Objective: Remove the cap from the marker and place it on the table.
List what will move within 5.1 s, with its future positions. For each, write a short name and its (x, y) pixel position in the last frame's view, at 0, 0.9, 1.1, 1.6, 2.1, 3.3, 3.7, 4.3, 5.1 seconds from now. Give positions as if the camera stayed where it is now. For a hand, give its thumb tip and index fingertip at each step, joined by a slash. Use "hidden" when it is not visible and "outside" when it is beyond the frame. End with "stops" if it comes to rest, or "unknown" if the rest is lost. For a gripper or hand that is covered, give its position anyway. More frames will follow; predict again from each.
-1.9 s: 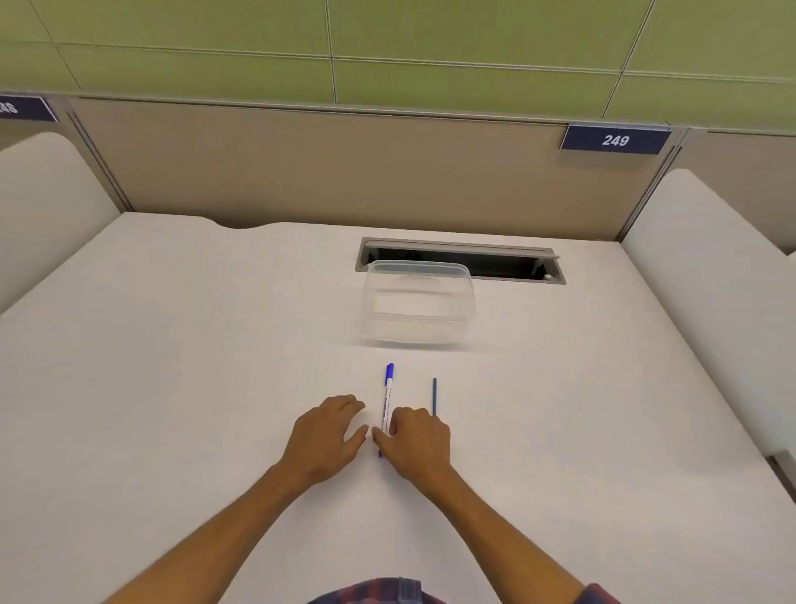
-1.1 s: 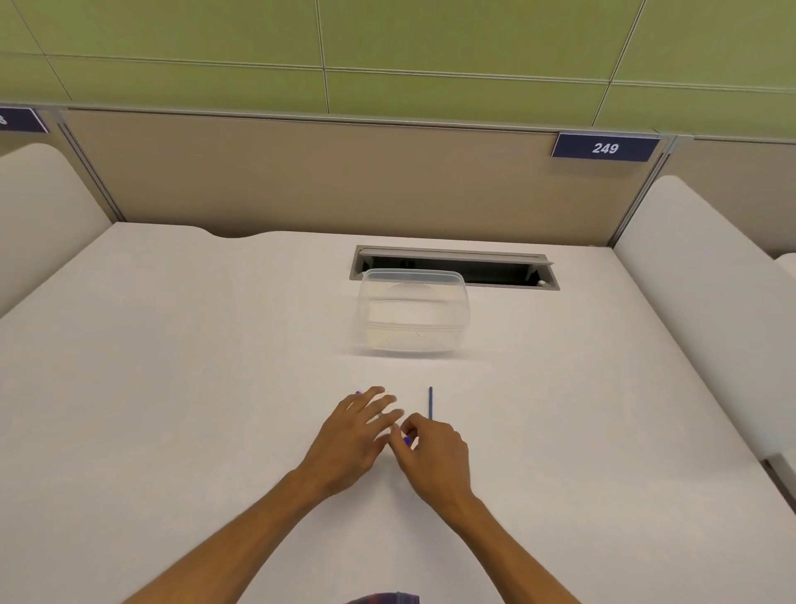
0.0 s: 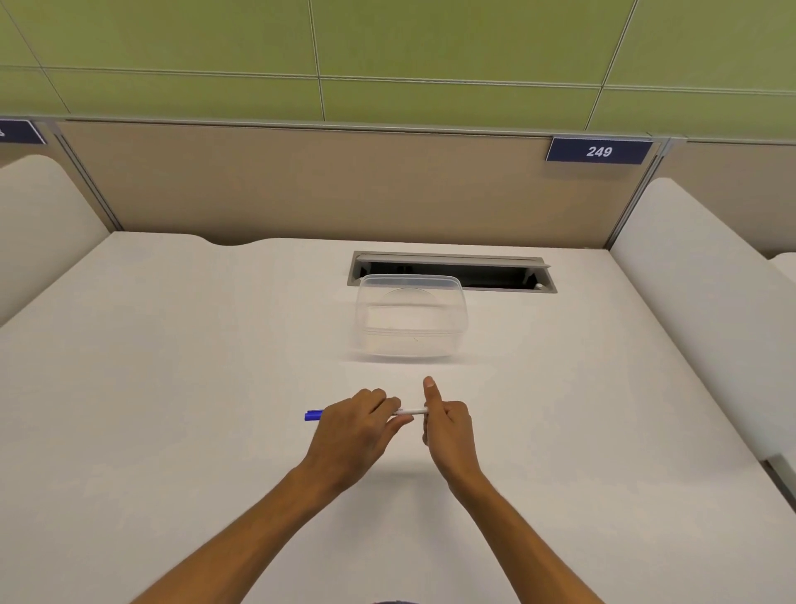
white marker with blue cap: (371, 413) (373, 398) (369, 386) (365, 383) (357, 370) (360, 366) (370, 377) (364, 363) (366, 353)
left hand: (405, 422)/(394, 412) (407, 391)/(391, 417) (409, 391)/(399, 390) (406, 379)/(406, 382) (400, 385)/(387, 382) (405, 375)/(378, 375) (405, 370)/(381, 402) (403, 371)/(387, 370) (406, 360)/(396, 347)
right hand: (429, 379)/(435, 428) (426, 349)/(436, 402) (429, 352)/(437, 407) (428, 344)/(442, 397) (421, 353)/(438, 394) (425, 343)/(433, 389) (425, 334)/(436, 387) (432, 330)/(442, 381) (430, 329)/(444, 365)

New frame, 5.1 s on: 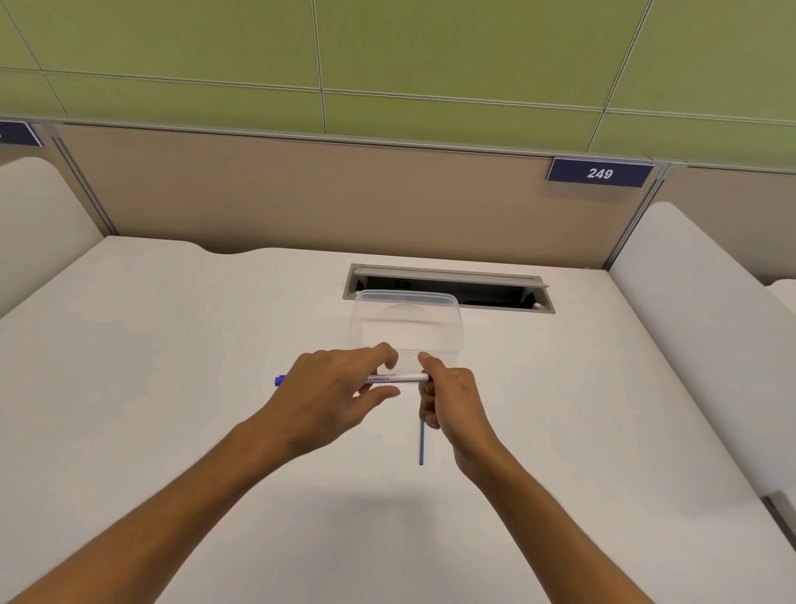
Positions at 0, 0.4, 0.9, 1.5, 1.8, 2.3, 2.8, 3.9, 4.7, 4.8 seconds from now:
white marker with blue cap: (357, 379) (358, 373) (363, 373) (358, 377) (362, 382) (360, 370) (356, 362) (357, 364) (353, 361) (351, 360)
left hand: (398, 389)/(388, 374) (399, 375)/(388, 383) (398, 370)/(386, 387) (397, 376)/(392, 388) (392, 383)/(389, 396) (388, 376)/(383, 375) (383, 362)/(387, 374) (379, 361)/(383, 378) (380, 358)/(387, 367) (378, 359)/(385, 367)
right hand: (425, 354)/(438, 393) (432, 338)/(447, 398) (435, 340)/(442, 395) (434, 359)/(432, 397) (431, 371)/(427, 394) (433, 351)/(438, 393) (433, 351)/(429, 374) (435, 353)/(426, 364) (431, 351)/(425, 375) (428, 352)/(423, 377)

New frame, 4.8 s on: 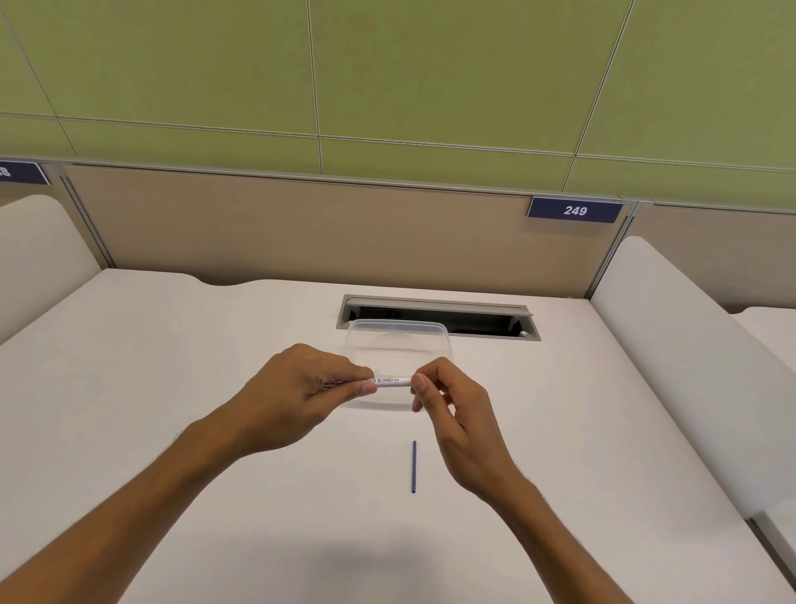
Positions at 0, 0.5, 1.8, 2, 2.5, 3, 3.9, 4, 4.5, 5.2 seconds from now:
right hand: (418, 375)/(413, 399) (418, 369)/(419, 409) (415, 381)/(411, 398) (415, 381)/(410, 389) (416, 372)/(412, 396) (414, 380)/(411, 382) (414, 382)/(408, 398) (415, 377)/(414, 409) (416, 386)/(410, 394) (415, 386)/(412, 394)

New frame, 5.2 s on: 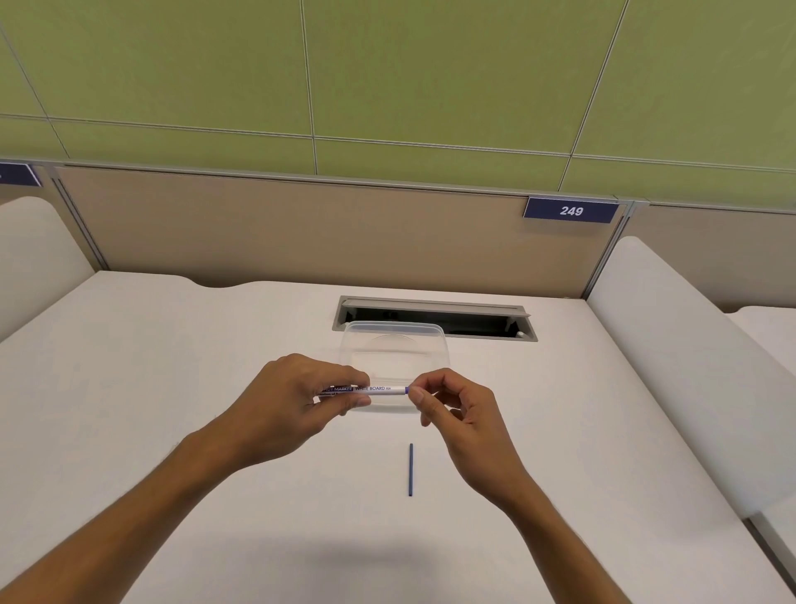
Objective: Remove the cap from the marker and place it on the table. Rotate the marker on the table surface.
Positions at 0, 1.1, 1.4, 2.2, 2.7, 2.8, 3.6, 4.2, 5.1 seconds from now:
white marker with blue cap: (338, 390) (332, 395) (323, 395) (299, 396) (286, 399) (279, 402) (261, 407) (273, 413) (314, 434)
small blue end cap: (410, 390) (404, 398) (399, 400) (378, 405) (369, 411) (378, 418) (371, 462) stops
left hand: (364, 396)/(366, 397) (358, 402)/(362, 398) (351, 401)/(353, 401) (327, 405)/(330, 401) (312, 410)/(312, 409) (306, 410)/(308, 410) (286, 413)/(287, 417) (299, 416)/(301, 420) (318, 429)/(318, 440)
right hand: (410, 390)/(407, 398) (406, 396)/(403, 402) (408, 401)/(404, 402) (389, 414)/(389, 410) (389, 423)/(388, 421) (393, 429)/(392, 426) (377, 474)/(375, 480) (367, 449)/(375, 442) (352, 444)/(351, 435)

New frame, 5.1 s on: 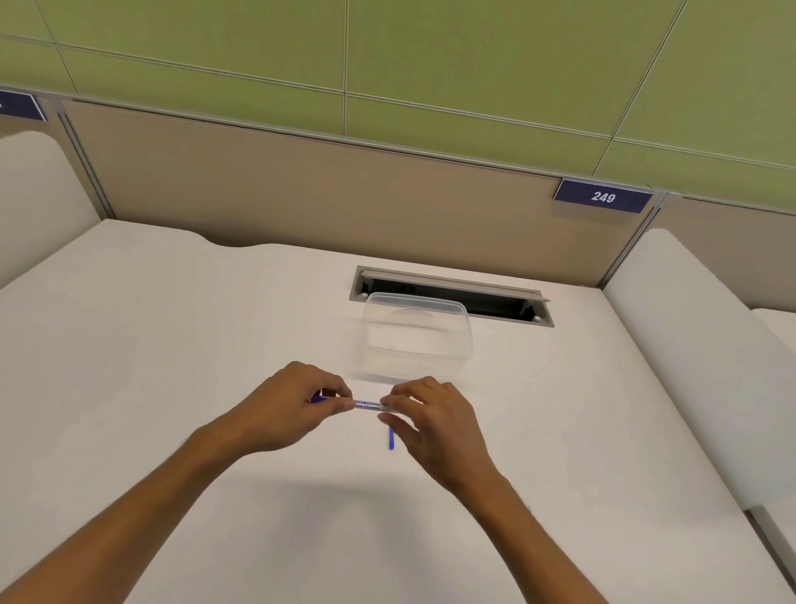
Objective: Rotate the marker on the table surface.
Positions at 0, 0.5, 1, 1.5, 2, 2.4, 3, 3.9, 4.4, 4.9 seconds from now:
white marker with blue cap: (351, 402) (398, 369) (360, 431) (363, 403) (364, 414) (365, 399) (375, 397) (355, 442) (358, 435) (360, 432)
left hand: (358, 398)/(355, 409) (312, 445)/(299, 413) (303, 466)/(292, 422) stops
right hand: (387, 415)/(385, 406) (383, 398)/(384, 392) (358, 445)/(356, 443) (351, 420)/(350, 419) (356, 428)/(356, 421) (351, 424)/(353, 414) (365, 415)/(366, 408) (346, 455)/(354, 453) (350, 446)/(358, 441) (347, 444)/(354, 441)

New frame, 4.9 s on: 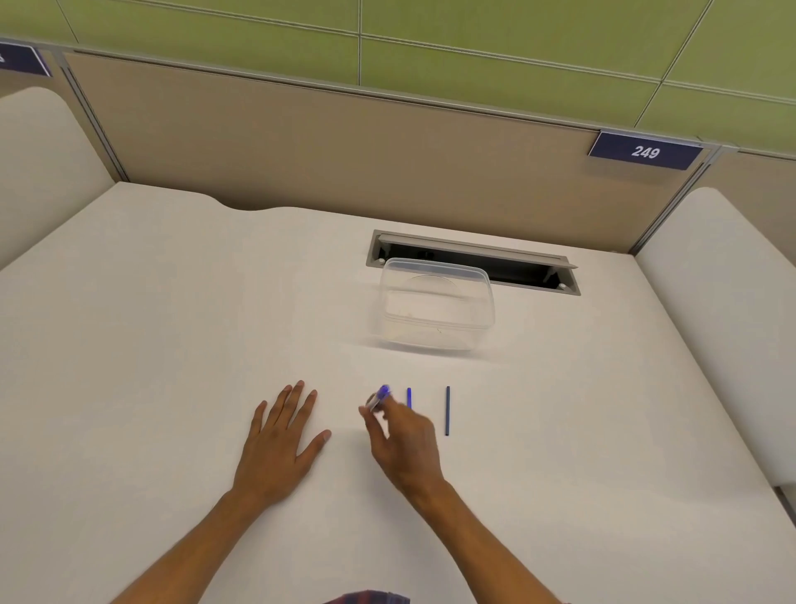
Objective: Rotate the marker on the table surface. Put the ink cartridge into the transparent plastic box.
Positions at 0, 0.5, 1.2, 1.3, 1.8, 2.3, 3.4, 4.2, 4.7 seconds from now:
white marker with blue cap: (378, 400) (379, 407) (378, 378) (379, 372) (390, 330) (385, 360) (324, 404) (332, 394) (344, 389)
thin dark blue ink cartridge: hidden hidden (363, 417) (364, 417) (372, 399) (372, 399) (373, 400) (429, 284) (439, 307)
left hand: (323, 430)/(311, 392) (323, 432)/(310, 391) (323, 432)/(310, 390) (323, 431)/(310, 391) (323, 431)/(311, 391) (335, 417)/(326, 371) (317, 406)/(319, 397) (324, 395)/(331, 385) (338, 389)/(343, 380)
right hand: (365, 411)/(372, 408) (367, 414)/(375, 416) (363, 389)/(377, 404) (363, 384)/(376, 400) (374, 344)/(383, 362) (391, 381)/(392, 398) (373, 388)/(385, 396) (436, 283)/(433, 286) (471, 328)/(472, 326)

